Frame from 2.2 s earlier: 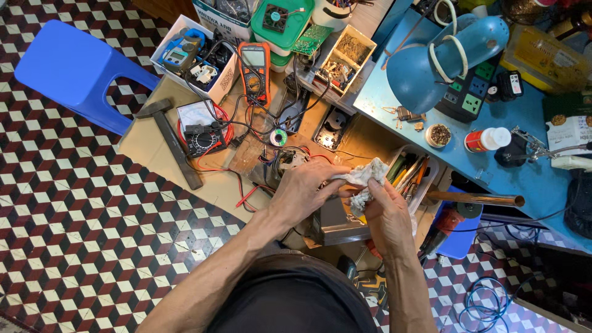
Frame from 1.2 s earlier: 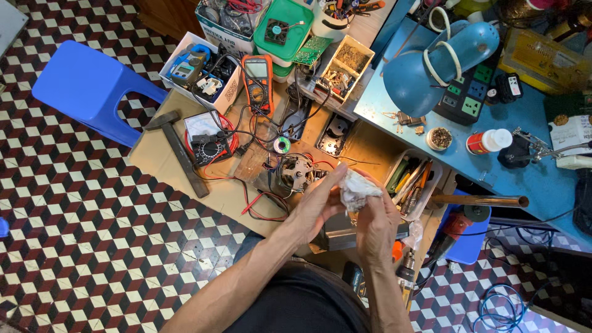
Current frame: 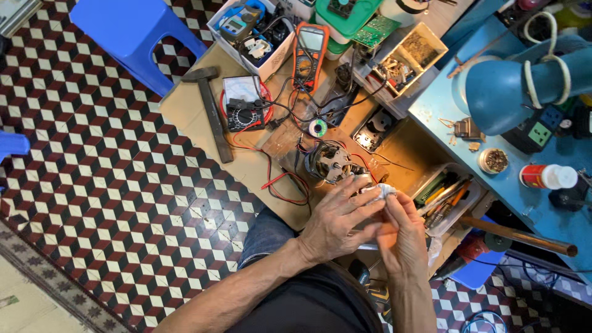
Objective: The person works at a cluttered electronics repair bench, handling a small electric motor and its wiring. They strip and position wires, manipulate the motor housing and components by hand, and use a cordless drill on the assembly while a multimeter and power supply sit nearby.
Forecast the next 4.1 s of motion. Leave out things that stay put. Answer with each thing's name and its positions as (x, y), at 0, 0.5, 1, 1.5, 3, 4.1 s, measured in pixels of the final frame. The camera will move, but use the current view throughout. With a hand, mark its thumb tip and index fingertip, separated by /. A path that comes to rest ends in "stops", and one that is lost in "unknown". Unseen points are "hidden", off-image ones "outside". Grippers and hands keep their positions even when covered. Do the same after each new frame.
crumpled white tissue: (381, 192) (342, 151) (344, 163) (351, 147) (342, 177) (413, 174)
left hand: (373, 223)/(380, 200) (340, 178)/(315, 141) (338, 175)/(314, 142) (342, 167)/(319, 134) (334, 166)/(323, 136) (339, 166)/(325, 135)
right hand: (394, 197)/(393, 189) (337, 159)/(335, 148) (344, 173)/(340, 159) (349, 143)/(350, 137) (345, 181)/(342, 174) (345, 160)/(349, 155)

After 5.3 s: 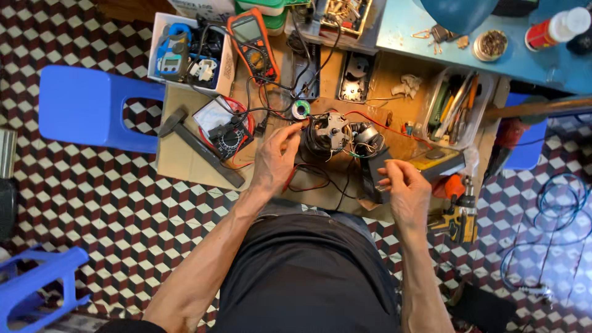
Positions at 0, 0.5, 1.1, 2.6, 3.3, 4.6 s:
left hand: (296, 138)/(299, 127) (334, 159)/(335, 165) (328, 161)/(332, 162) (330, 160)/(330, 155) (331, 164)/(329, 157) (328, 153)/(322, 147)
right hand: (394, 162)/(387, 159) (368, 158)/(361, 162) (371, 170)/(366, 167) (374, 172)/(365, 163) (345, 199)/(345, 189) (512, 142)/(502, 137)

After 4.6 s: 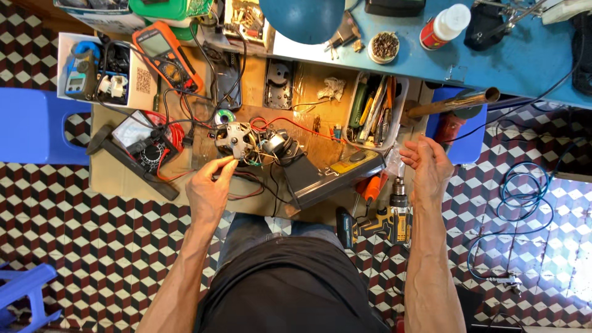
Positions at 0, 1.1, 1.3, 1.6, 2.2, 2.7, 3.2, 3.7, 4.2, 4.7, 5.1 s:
orange-handled pliers: (389, 95) (389, 95) (389, 95) (389, 95) (389, 95) (389, 95) (389, 95) (392, 90) (336, 200) (274, 234) (265, 239)
left hand: (233, 163)/(230, 157) (227, 163)/(216, 146) (216, 196)/(225, 194) (211, 208)/(212, 195) (224, 186)/(214, 162) (246, 164)/(216, 145) (235, 164)/(225, 156) (232, 162)/(219, 150) (325, 189)/(325, 171) (278, 212)/(290, 211) (268, 224)/(281, 217)
right hand: (423, 142)/(419, 136) (336, 187)/(333, 178) (287, 198)/(288, 185) (283, 201)/(288, 185) (355, 158)/(355, 147) (410, 116)/(412, 111) (408, 111)/(403, 107) (387, 102)/(395, 105) (345, 173)/(339, 180) (288, 232)/(287, 233) (276, 236)/(276, 246)

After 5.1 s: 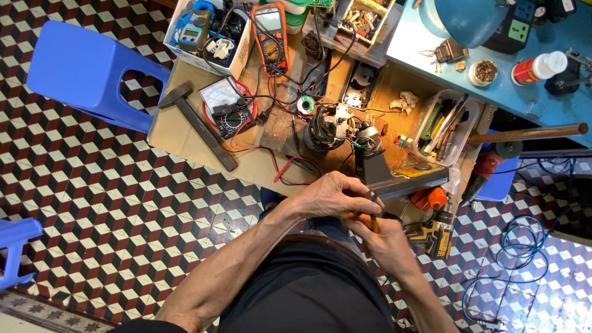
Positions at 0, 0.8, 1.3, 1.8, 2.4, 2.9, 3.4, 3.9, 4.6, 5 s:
orange-handled pliers: (373, 217) (340, 164) (342, 163) (344, 162) (342, 161) (374, 191) (356, 143) (374, 163) (386, 134) (398, 148)
left hand: (371, 206)/(376, 204) (331, 146)/(330, 138) (329, 145)/(330, 137) (329, 144)/(330, 137) (330, 145)/(331, 137) (314, 141)/(314, 137) (328, 142)/(327, 136) (326, 147)/(325, 145) (329, 145)/(327, 130) (331, 152)/(329, 102)
right hand: (351, 224)/(346, 235) (336, 167)/(333, 181) (338, 165)/(332, 174) (339, 163)/(335, 178) (335, 160)/(337, 178) (364, 193)/(372, 211) (349, 147)/(351, 150) (370, 164)/(370, 162) (395, 135)/(399, 130) (339, 133)/(344, 121)

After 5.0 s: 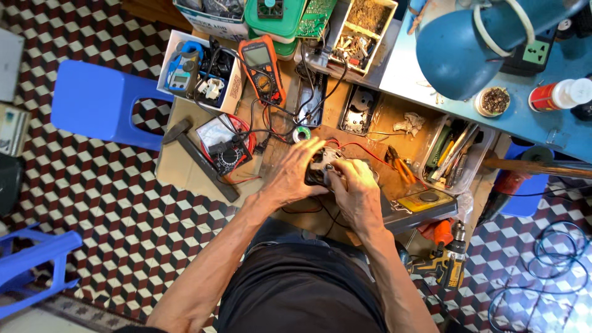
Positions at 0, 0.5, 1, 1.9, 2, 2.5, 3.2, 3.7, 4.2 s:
small electric motor with wires: (325, 165) (333, 167) (335, 169) (331, 175) stops
round white rotary switch with black knob: (367, 182) (367, 182) (367, 182) (367, 182) (367, 182) (370, 190) (379, 245) (368, 242) (367, 243)
left hand: (326, 188)/(321, 139) (338, 183)/(340, 146) (341, 186)/(340, 146) (327, 201)/(327, 149) (332, 200)/(335, 148) (334, 196)/(338, 151) (332, 200)/(338, 155) stops
right hand: (331, 174)/(336, 161) (337, 174)/(341, 167) (339, 173)/(344, 167) (358, 195)/(367, 199) (352, 201)/(364, 203) (371, 188)/(389, 184) (377, 247)/(382, 236) (366, 245)/(376, 232) (364, 247)/(374, 234)

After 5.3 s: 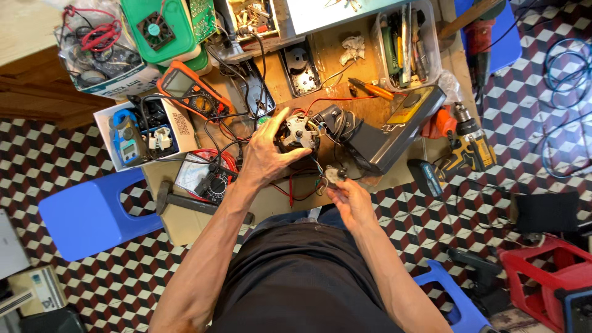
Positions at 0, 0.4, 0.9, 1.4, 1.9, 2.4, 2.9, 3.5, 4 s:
round white rotary switch with black knob: (334, 176) (322, 172) hidden hidden hidden hidden hidden hidden hidden
left hand: (306, 149)/(285, 108) (292, 171)/(261, 129) (299, 157)/(281, 117) (296, 159)/(281, 117) (298, 157)/(281, 117) (320, 192)/(318, 178) (352, 168)/(349, 162) (354, 169)/(356, 166) (349, 161)/(352, 157)
right hand: (340, 181)/(336, 179) (329, 161)/(327, 162) (314, 163)/(319, 152) (331, 152)/(334, 155) (352, 146)/(356, 143) (369, 146)/(367, 144) (371, 143)/(369, 142) (372, 141)/(368, 140) (379, 138)/(374, 134)

